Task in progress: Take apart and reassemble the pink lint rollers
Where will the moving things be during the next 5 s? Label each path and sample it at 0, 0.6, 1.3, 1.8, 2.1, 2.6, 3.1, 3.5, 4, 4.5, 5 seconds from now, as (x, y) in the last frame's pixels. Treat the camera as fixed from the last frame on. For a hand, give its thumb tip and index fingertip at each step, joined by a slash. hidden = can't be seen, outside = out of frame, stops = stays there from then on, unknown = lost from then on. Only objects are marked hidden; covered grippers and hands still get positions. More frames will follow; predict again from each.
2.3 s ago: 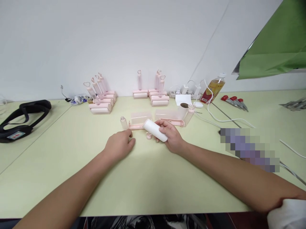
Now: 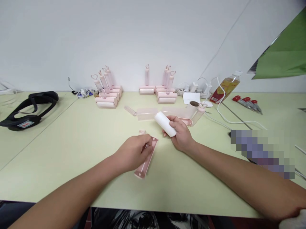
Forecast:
white lint roll: (165, 124) (158, 133) (159, 139) (156, 143) (157, 138) (159, 133) (160, 135) (158, 137) (159, 133) (156, 141) (154, 143)
pink roller frame: (146, 158) (133, 139) (149, 148) (148, 150) (148, 148) (149, 144) (151, 140) (146, 149) (145, 146) (147, 142) (145, 142)
pink handle cap with loop: (142, 132) (141, 121) stops
left hand: (152, 145)/(148, 151) (139, 134)/(141, 126) (148, 131)/(147, 133) (147, 131)/(146, 135) (146, 131)/(145, 131) (148, 129)/(149, 130) (149, 131)/(147, 128) (151, 141)/(148, 131) (149, 142)/(145, 125) (147, 141)/(147, 127) (143, 138)/(143, 125)
right hand: (169, 122)/(168, 119) (162, 135)/(157, 124) (156, 134)/(156, 126) (155, 145)/(151, 127) (156, 138)/(156, 124) (158, 134)/(161, 119) (157, 143)/(163, 118) (156, 145)/(158, 120) (160, 133)/(163, 121) (158, 139)/(160, 126) (154, 147)/(157, 128)

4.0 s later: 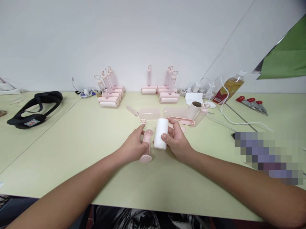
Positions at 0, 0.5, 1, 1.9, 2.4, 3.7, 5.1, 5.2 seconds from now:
white lint roll: (161, 134) (157, 141) (155, 143) (154, 144) (159, 152) (160, 166) (153, 151) (155, 150)
pink roller frame: (147, 146) (149, 142) (147, 142) (147, 146) (152, 156) (151, 172) (148, 157) (149, 156)
left hand: (151, 142)/(147, 125) (148, 141)/(149, 127) (145, 138)/(145, 125) (147, 134)/(147, 124) (150, 136)/(159, 134) (146, 148)/(151, 140) (153, 135)/(150, 129) (152, 131)/(151, 130)
right hand: (162, 133)/(165, 122) (160, 139)/(161, 126) (156, 147)/(159, 128) (149, 172)/(159, 123) (160, 188)/(157, 133) (168, 210)/(153, 159) (159, 172)/(147, 143) (155, 168)/(147, 140)

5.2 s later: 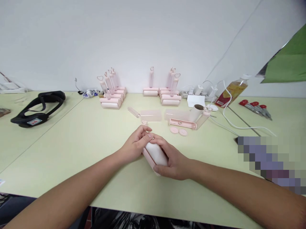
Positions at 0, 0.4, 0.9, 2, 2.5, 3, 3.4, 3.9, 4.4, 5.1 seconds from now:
white lint roll: (156, 153) (160, 137) (160, 136) (164, 133) stops
pink roller frame: (150, 159) (156, 142) (156, 142) (162, 139) stops
translucent roller handle: (134, 112) (134, 112) (134, 112) (153, 154) (152, 151) (152, 148) (153, 154) (152, 157) (153, 154) (155, 143)
pink handle cap with loop: (144, 123) (144, 123) hidden (135, 160) (137, 143) (139, 142) (143, 149) hidden hidden hidden
left hand: (154, 133)/(152, 132) (139, 126)/(141, 116) (138, 126)/(140, 127) (149, 158)/(158, 146) (143, 130)/(143, 127) (146, 130)/(146, 129) (151, 135)/(147, 142) (150, 138)/(145, 146) (149, 134)/(146, 141) (154, 148)/(157, 142)
right hand: (156, 170)/(149, 142) (161, 144)/(158, 129) (162, 142)/(158, 130) (161, 153)/(152, 143) (153, 160)/(155, 153) (158, 156)/(155, 147) (155, 162)/(150, 150) (155, 165)/(150, 156) (153, 161)/(149, 155) (165, 146)/(159, 136)

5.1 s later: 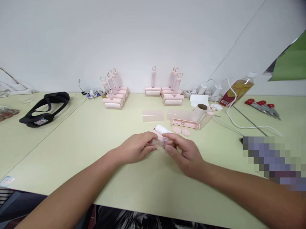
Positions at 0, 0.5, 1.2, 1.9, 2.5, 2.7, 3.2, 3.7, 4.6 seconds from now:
white lint roll: (164, 132) (167, 130) (169, 129) (168, 130) (169, 132) (168, 134) (162, 120) (165, 121) (166, 121)
pink roller frame: (160, 135) (164, 136) (164, 132) (162, 134) (163, 136) (163, 138) (160, 126) (168, 128) (169, 127)
translucent roller handle: (157, 142) (151, 137) (158, 137) (155, 138) (154, 140) (154, 142) (156, 132) (185, 146) (185, 143)
translucent roller cover: (153, 115) (153, 115) (153, 115) (153, 115) (153, 115) (153, 115) (153, 115) (153, 115) (159, 109)
left hand: (156, 148)/(159, 142) (156, 139)/(155, 137) (153, 139)/(154, 139) (153, 140)/(155, 141) (153, 142)/(155, 143) (154, 143)/(154, 145) (154, 132)/(155, 135) (150, 114)/(150, 117) (153, 111)/(153, 108)
right hand: (166, 146)/(161, 135) (164, 134)/(164, 125) (168, 131)/(165, 122) (164, 136)/(163, 123) (163, 139)/(162, 123) (163, 141)/(161, 124) (178, 120)/(162, 127) (162, 130)/(162, 137) (164, 128)/(164, 134)

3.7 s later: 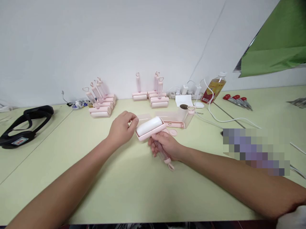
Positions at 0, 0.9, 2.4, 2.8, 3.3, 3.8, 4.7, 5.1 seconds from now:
white lint roll: (150, 126) (149, 126) (147, 117) (140, 104) (141, 101) stops
pink roller frame: (152, 132) (152, 132) (147, 114) (140, 100) (141, 97) stops
translucent roller handle: (161, 150) (161, 148) (147, 118) (137, 90) (139, 87) stops
pink handle cap with loop: (169, 164) (169, 160) (147, 121) (136, 81) (138, 79) stops
translucent roller cover: (142, 119) (142, 115) (151, 118) (140, 105) (141, 102) stops
white lint roll: (182, 113) (182, 113) (182, 113) (182, 113) (182, 113) (182, 112) (132, 142) (138, 143)
round pink end cap: (165, 131) (165, 131) (165, 131) (165, 131) (165, 131) (165, 131) (155, 138) (151, 142)
left hand: (137, 120)/(137, 122) (139, 116)/(140, 113) (140, 121)/(144, 115) (135, 102)/(137, 100) (137, 99)/(136, 93) (180, 112)/(184, 108) (139, 142)/(134, 119) (141, 150)/(145, 136)
right hand: (150, 134)/(150, 141) (152, 132)/(152, 137) (153, 132)/(147, 133) (152, 135)/(146, 136) (151, 136)/(146, 139) (148, 140)/(144, 140) (150, 145)/(146, 141) (153, 145)/(147, 138)

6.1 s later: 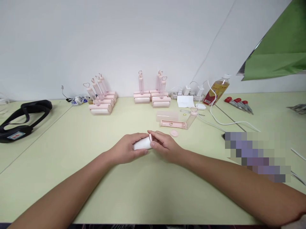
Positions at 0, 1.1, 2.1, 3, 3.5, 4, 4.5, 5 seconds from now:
white lint roll: (142, 144) (137, 136) (136, 132) (136, 134) (138, 139) (143, 145) stops
round pink end cap: (151, 139) (145, 132) (128, 125) hidden hidden hidden hidden hidden
round pink end cap: (174, 133) (174, 133) (174, 133) (153, 141) (159, 134) (151, 136) (150, 138) (152, 136)
left hand: (147, 151)/(152, 138) (143, 141)/(142, 125) (134, 127)/(125, 126) (132, 143)/(133, 135) (140, 147)/(138, 138) (144, 153)/(142, 146) (145, 155)/(147, 148) (144, 152)/(145, 145)
right hand: (150, 142)/(145, 134) (151, 143)/(150, 126) (152, 151)/(151, 142) (155, 144)/(154, 145) (155, 135)/(160, 138) (155, 133)/(151, 135) (152, 137)/(148, 141) (154, 136)/(147, 134)

